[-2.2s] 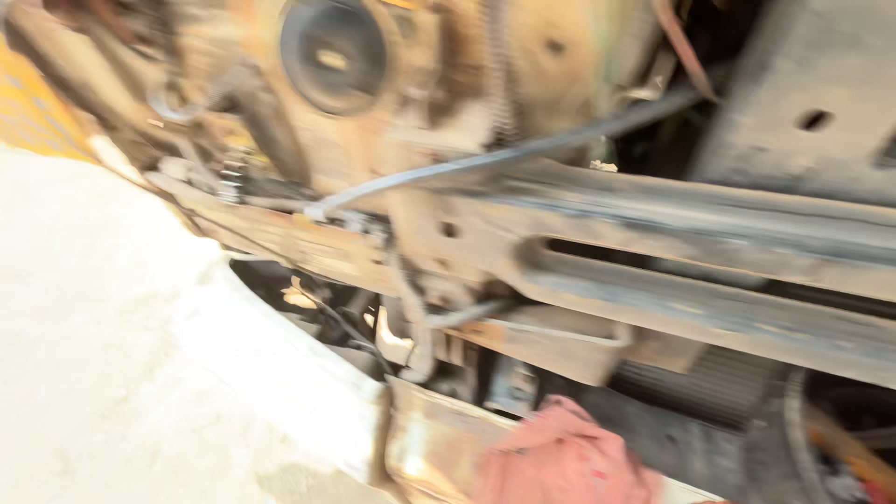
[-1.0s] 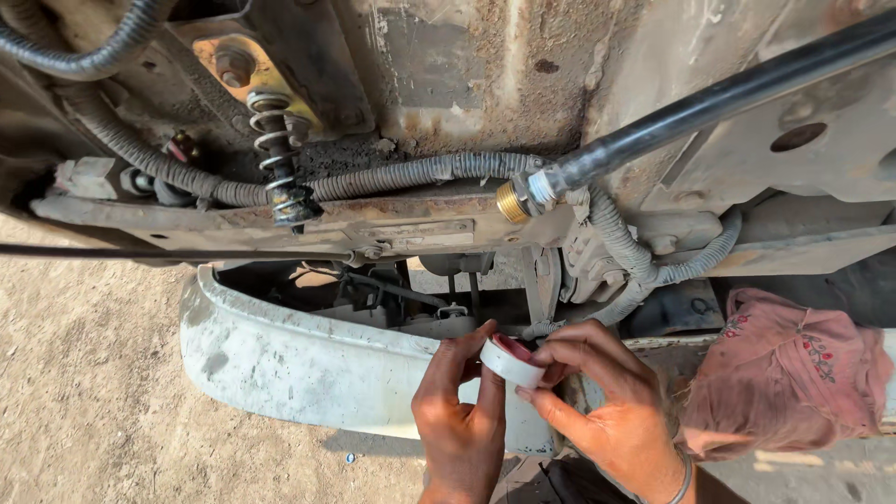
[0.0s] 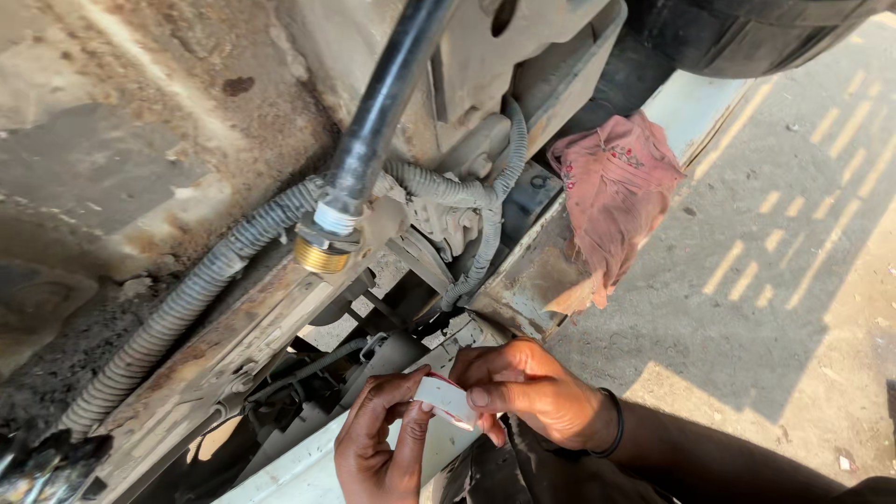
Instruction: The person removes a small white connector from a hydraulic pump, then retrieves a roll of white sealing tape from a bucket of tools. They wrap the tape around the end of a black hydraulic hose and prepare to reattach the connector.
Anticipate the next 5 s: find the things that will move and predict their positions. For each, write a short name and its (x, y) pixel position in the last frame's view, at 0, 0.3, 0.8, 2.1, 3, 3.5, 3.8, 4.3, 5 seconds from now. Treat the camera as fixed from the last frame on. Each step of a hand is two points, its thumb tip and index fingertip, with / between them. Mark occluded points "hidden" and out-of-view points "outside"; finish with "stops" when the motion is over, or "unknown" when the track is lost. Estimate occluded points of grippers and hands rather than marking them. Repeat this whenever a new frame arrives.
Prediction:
red spool of white sealing tape: (445, 395) (466, 373) (496, 383) (689, 222) (682, 214) (720, 161) (672, 188) (601, 230) (543, 270)
white tape cover ring: (447, 400) (460, 382) (495, 383) outside outside outside hidden hidden hidden
left hand: (430, 395)/(425, 371) (443, 376)/(438, 358) (474, 382)/(474, 362) outside outside outside (666, 172)/(659, 147) (603, 256)/(582, 239) (563, 296)/(546, 276)
right hand: (477, 393)/(461, 406) (499, 389)/(482, 398) (519, 362)/(507, 388) (710, 217)/(692, 240) (703, 213)/(690, 227) (755, 160)/(733, 179) (708, 176)/(685, 202) (622, 210)/(609, 197) (565, 255)/(559, 244)

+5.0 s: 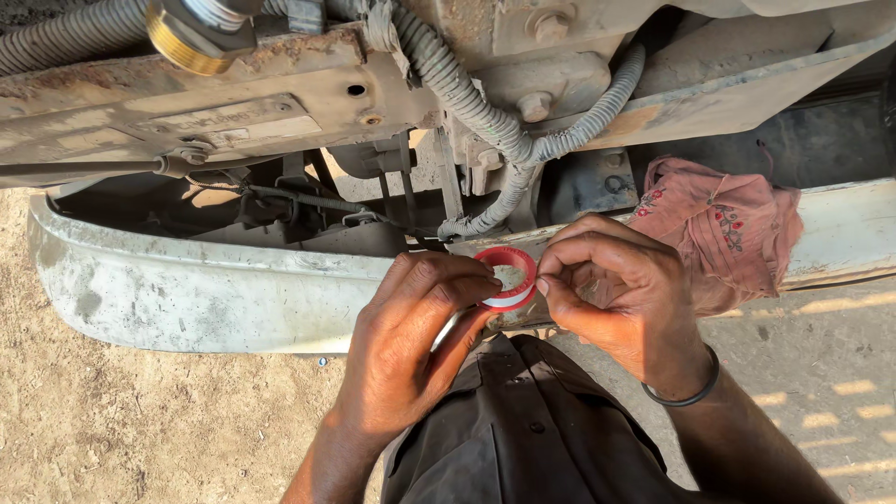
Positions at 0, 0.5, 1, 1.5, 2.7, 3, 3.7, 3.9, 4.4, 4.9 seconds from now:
red spool of white sealing tape: (504, 277) (465, 282) (421, 262) (381, 202) (262, 201) (241, 160) (253, 229) (252, 237) (249, 256) (246, 276)
brass threaded connector: (193, 36) (193, 36) (193, 36) (193, 36) (193, 36) (278, 45) (231, 83) (155, 24) (193, 37) (155, 26)
black hydraulic hose: (224, 8) (224, 8) (224, 8) (224, 8) hidden hidden hidden outside outside outside
left hand: (495, 316)/(490, 285) (485, 322)/(458, 291) (459, 278)/(435, 244) (327, 184)/(397, 169) (333, 112)/outside (300, 60)/outside (178, 92)/(263, 115) (188, 23)/(111, 1) (245, 54)/(145, 24) (44, 211)/(211, 154)
right hand: (545, 281)/(546, 267) (533, 278)/(541, 261) (479, 218)/(487, 185) (317, 44)/outside (363, 64)/outside (350, 68)/outside (339, 57)/outside outside (363, 27)/outside (383, 249)/(369, 209)

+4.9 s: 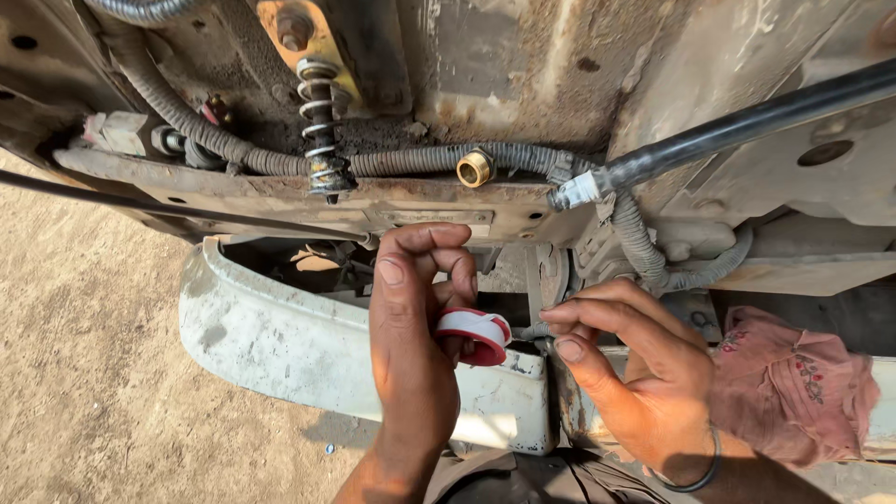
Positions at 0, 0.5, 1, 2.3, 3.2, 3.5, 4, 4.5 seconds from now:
red spool of white sealing tape: (473, 336) (493, 362) (474, 351) (502, 393) (514, 432) (504, 438) (498, 449) (507, 447)
left hand: (384, 265)/(454, 244) (437, 312)/(492, 273) (489, 331)/(492, 312) (468, 403)/(451, 372) (446, 443)/(457, 426) (450, 461)/(448, 457) (397, 439)/(388, 417) (470, 462)/(476, 472)
right hand: (559, 337)/(554, 304) (528, 382)/(517, 357) (559, 350)/(561, 331) (497, 432)/(503, 404) (518, 452)/(505, 435) (507, 456)/(496, 442) (503, 467)/(499, 457) (509, 468)/(503, 455)

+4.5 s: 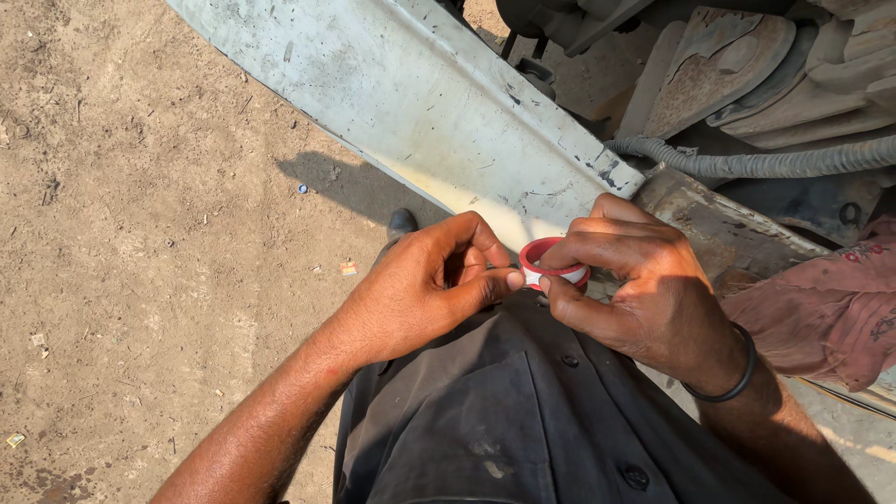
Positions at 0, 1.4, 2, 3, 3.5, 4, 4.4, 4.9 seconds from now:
red spool of white sealing tape: (553, 266) (534, 294) (562, 261) (669, 196) (826, 153) outside outside outside
left hand: (502, 264)/(501, 274) (497, 369)/(486, 354) (283, 316)/(245, 277) (683, 209)/(715, 162) (805, 188)/(860, 142) unknown
right hand: (544, 287)/(546, 272) (531, 337)/(535, 315) (578, 280)/(570, 276) (630, 246)/(635, 204) (705, 216)/(777, 167) outside outside outside

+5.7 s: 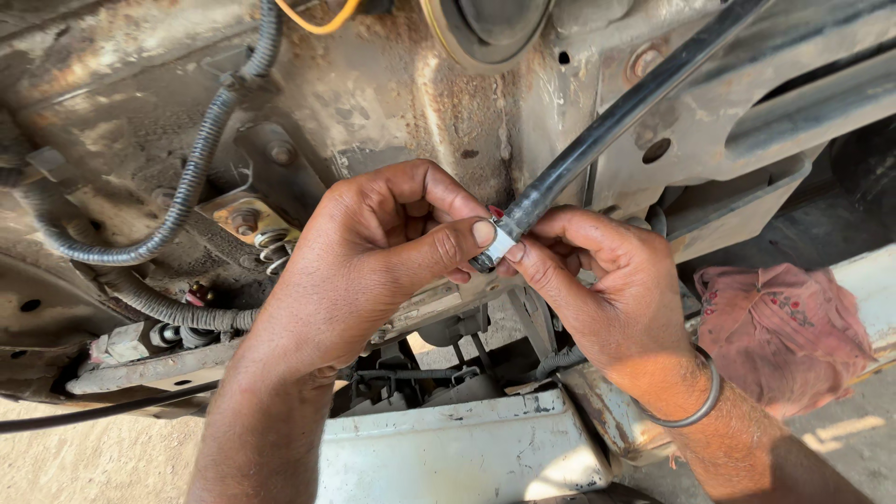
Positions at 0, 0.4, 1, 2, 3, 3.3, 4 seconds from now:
red spool of white sealing tape: (498, 217) (481, 204) (458, 178) (464, 185) (451, 157) (434, 144) (393, 138)
black hydraulic hose: (630, 109) (676, 68) (657, 82) (649, 101) (673, 85) stops
left hand: (476, 236)/(480, 231) (476, 219)/(467, 216) (486, 220)/(464, 135) (496, 228)/(467, 139) (485, 181)/(447, 114) (468, 167)/(427, 105) (411, 151)/(375, 89)
right hand: (516, 255)/(511, 239) (492, 226)/(481, 208) (490, 218)/(474, 186) (533, 233)/(589, 168) (526, 237)/(517, 231) (520, 235)/(515, 231) (507, 235)/(505, 226)

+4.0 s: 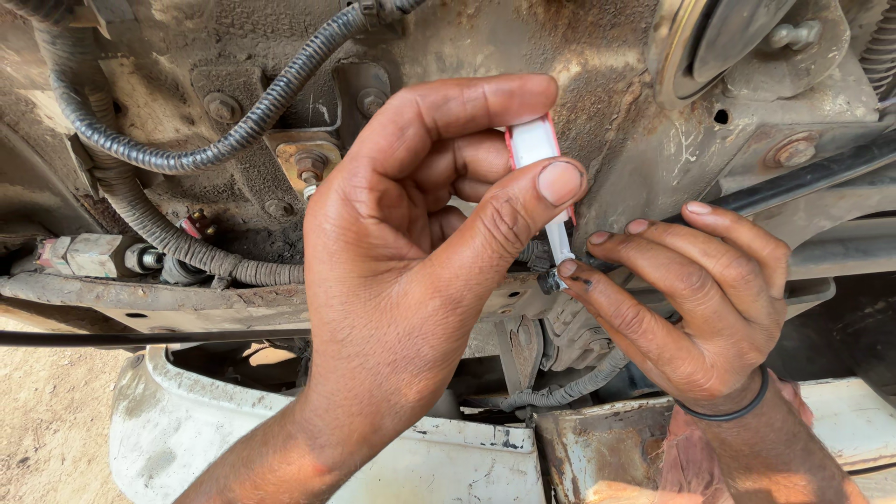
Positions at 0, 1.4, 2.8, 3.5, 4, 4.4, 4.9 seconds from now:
red spool of white sealing tape: (535, 157) (615, 420) (643, 449) (634, 419) (649, 414) (600, 324) (525, 209)
black hydraulic hose: (777, 189) (794, 187) (739, 200) (755, 198) (770, 199) (845, 205) outside
left hand: (559, 181)/(531, 95) (684, 499)/outside (666, 466)/(676, 473) (555, 315)/(556, 283) (589, 336)/(573, 308) (653, 367)/(626, 328) (693, 387)/(659, 346)
right hand: (562, 281)/(571, 274) (562, 281)/(647, 266) (650, 491)/(647, 416) (640, 469)/(633, 434) (655, 458)/(647, 428) (606, 363)/(599, 341) (539, 267)/(520, 231)

